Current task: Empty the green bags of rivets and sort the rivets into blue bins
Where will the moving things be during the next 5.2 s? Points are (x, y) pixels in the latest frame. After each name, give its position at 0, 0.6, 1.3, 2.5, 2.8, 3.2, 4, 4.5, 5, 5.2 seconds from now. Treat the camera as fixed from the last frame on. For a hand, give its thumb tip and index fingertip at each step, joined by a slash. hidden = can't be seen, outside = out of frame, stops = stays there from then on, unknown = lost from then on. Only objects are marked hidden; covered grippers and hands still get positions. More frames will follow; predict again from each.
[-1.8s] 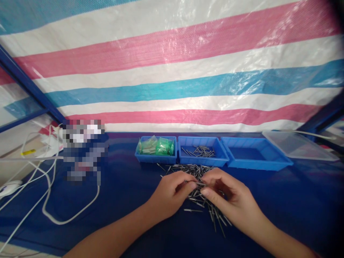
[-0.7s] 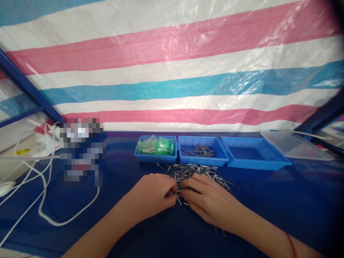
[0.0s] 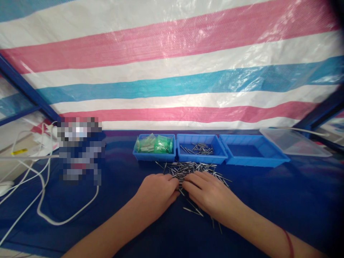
metal rivet: hidden hidden (186, 181) (192, 175) (208, 143) hidden hidden hidden hidden hidden
left hand: (178, 191)/(174, 193) (176, 190)/(174, 191) (181, 185)/(177, 191) (190, 179)/(191, 179) (183, 173)/(187, 167) (178, 181)/(180, 183) (182, 179)/(181, 183) (187, 176)/(187, 179) (193, 172)/(195, 177) (194, 171)/(196, 175)
right hand: (186, 189)/(186, 191) (185, 191)/(182, 190) (191, 184)/(187, 187) (200, 182)/(195, 180) (211, 149)/(212, 145) (201, 181)/(197, 184) (196, 184)/(193, 187) (196, 181)/(194, 178) (199, 178)/(197, 176) (200, 178)/(196, 176)

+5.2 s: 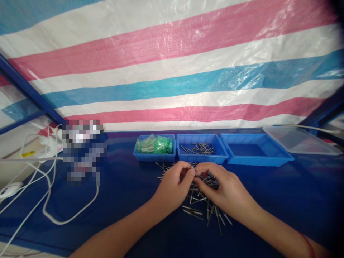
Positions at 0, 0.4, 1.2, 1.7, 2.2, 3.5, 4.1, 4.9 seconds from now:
metal rivet: (195, 173) (198, 167) (199, 170) (202, 179) (207, 146) hidden hidden hidden
left hand: (193, 171)/(195, 175) (194, 171)/(194, 166) (196, 172)/(197, 172) (200, 181)/(202, 183) (183, 169)/(187, 166) (194, 187)/(193, 183) (196, 183)/(195, 177) (201, 176)/(202, 175)
right hand: (199, 177)/(195, 175) (202, 170)/(198, 169) (200, 175)/(201, 173) (206, 182)/(209, 184) (210, 152)/(211, 147) (201, 183)/(200, 182) (202, 175)/(200, 179) (200, 180)/(203, 177)

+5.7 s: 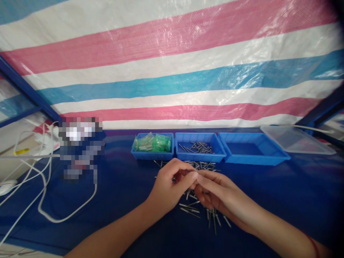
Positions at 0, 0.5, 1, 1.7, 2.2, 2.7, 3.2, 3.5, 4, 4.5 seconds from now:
metal rivet: (197, 173) (200, 176) (206, 146) hidden hidden hidden hidden hidden hidden hidden
metal rivet: hidden hidden hidden hidden hidden hidden (200, 180) (197, 178) (196, 173) (195, 170)
left hand: (194, 174)/(195, 176) (195, 176)/(197, 176) (189, 170)/(190, 155) (190, 188)/(189, 183) (189, 187)/(190, 183) (189, 182)/(194, 171) (193, 177)/(194, 172) (194, 177)/(195, 174) (193, 175)/(195, 175) (192, 174)/(197, 176)
right hand: (195, 176)/(192, 188) (203, 180)/(203, 181) (208, 153)/(207, 151) (197, 193)/(193, 196) (195, 188)/(196, 193) (202, 189)/(203, 196) (206, 181)/(203, 184) (203, 183)/(200, 187) (198, 177)/(195, 177) (199, 172)/(201, 179)

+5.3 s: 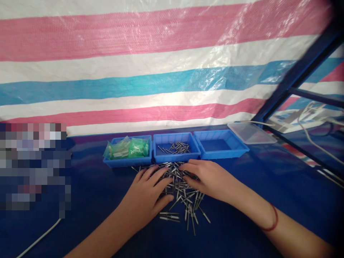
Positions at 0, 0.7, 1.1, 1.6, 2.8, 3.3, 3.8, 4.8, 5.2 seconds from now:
metal rivet: hidden hidden hidden hidden (175, 179) (180, 148) hidden hidden hidden
left hand: (171, 196)/(175, 181) (167, 194)/(169, 186) (168, 194)/(169, 187) (168, 193)/(171, 185) (171, 180)/(175, 179) (168, 176)/(168, 163) (167, 178)/(169, 166) (175, 185)/(174, 187) (171, 181)/(173, 179)
right hand: (187, 177)/(183, 175) (185, 173)/(183, 176) (184, 172)/(183, 176) (185, 175)/(184, 178) (179, 184)/(179, 180) (184, 153)/(179, 146) (190, 171)/(194, 176) (176, 184)/(178, 187) (179, 187)/(179, 187)

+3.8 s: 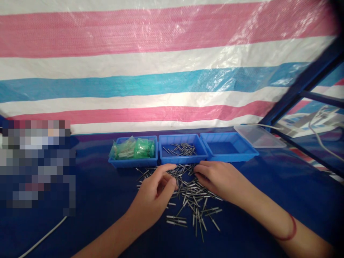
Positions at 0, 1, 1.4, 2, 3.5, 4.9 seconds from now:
metal rivet: hidden (183, 184) (184, 184) (190, 148) hidden hidden
left hand: (175, 180)/(177, 168) (184, 188)/(182, 190) (180, 183)/(182, 182) (154, 160)/(158, 159) (144, 223)/(144, 183) (175, 178)/(174, 163)
right hand: (197, 173)/(201, 179) (185, 187)/(186, 191) (188, 190)/(187, 190) (193, 151)/(198, 148) (223, 228)/(218, 179) (185, 173)/(181, 177)

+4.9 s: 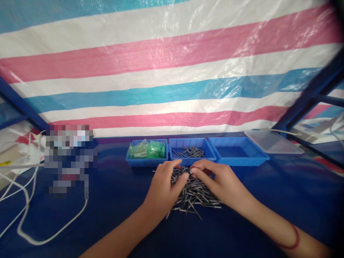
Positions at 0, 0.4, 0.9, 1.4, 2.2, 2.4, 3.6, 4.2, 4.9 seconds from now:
metal rivet: hidden (188, 177) (191, 176) (192, 177) (192, 179) (192, 178) (234, 147) stops
left hand: (185, 175)/(183, 162) (189, 180)/(191, 184) (189, 181)/(192, 182) (188, 181)/(191, 181) (189, 181)/(191, 180) (188, 180)/(190, 178) (183, 180)/(186, 180) (186, 180)/(188, 176) (185, 176)/(187, 177)
right hand: (193, 170)/(190, 174) (207, 159)/(206, 151) (203, 171)/(199, 158) (198, 180)/(194, 187) (193, 183)/(190, 186) (194, 182)/(192, 183) (199, 182)/(192, 176) (193, 180)/(192, 183) (192, 183)/(188, 186)

